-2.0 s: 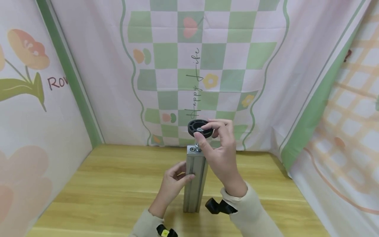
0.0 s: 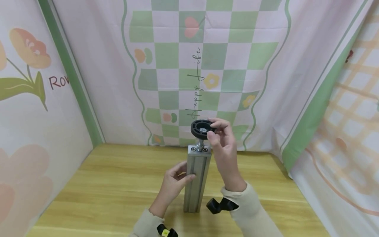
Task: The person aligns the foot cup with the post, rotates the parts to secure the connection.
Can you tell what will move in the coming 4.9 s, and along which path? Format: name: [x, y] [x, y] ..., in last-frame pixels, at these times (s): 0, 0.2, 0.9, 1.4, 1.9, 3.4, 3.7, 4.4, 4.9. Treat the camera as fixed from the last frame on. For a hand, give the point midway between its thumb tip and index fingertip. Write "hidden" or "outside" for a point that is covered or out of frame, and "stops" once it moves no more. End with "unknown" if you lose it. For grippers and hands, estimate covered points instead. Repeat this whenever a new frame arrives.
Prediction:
right hand: [217, 130] [213, 133] [220, 117] [216, 120] [218, 125] [215, 121] [214, 122] [212, 133] [208, 135]

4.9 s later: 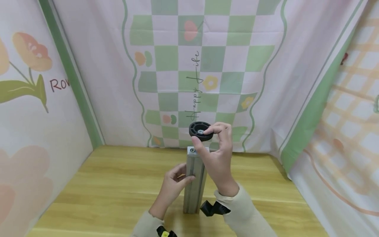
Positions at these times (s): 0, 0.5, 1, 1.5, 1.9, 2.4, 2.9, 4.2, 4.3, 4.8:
right hand: [207, 135] [215, 124] [214, 129] [212, 133] [207, 135] [218, 124] [216, 124] [214, 133] [219, 129] [217, 123]

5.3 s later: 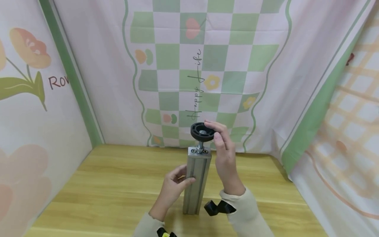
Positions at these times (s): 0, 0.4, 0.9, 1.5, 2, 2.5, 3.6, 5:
right hand: [218, 130] [213, 136] [211, 137] [221, 123] [220, 127] [218, 135] [222, 122] [214, 138]

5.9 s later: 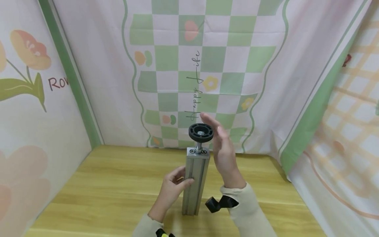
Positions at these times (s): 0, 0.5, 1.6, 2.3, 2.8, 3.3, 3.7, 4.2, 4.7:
right hand: [219, 121] [215, 125] [218, 138] [215, 125] [217, 130] [210, 138] [211, 141] [220, 123] [216, 125]

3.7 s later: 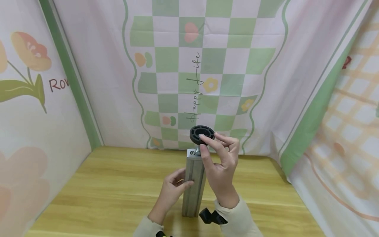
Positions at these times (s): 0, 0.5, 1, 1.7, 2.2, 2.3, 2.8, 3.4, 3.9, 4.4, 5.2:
right hand: [211, 142] [220, 125] [216, 126] [214, 142] [205, 147] [207, 147] [219, 127] [216, 129] [214, 139] [206, 143] [215, 132]

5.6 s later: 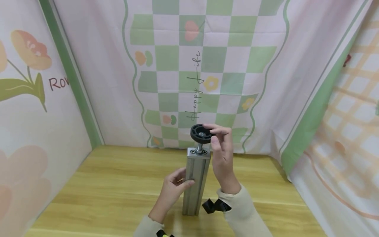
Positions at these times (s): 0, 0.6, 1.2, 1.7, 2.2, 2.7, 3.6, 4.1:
right hand: [220, 134] [211, 141] [216, 136] [214, 128] [217, 133] [213, 140] [221, 128] [218, 128]

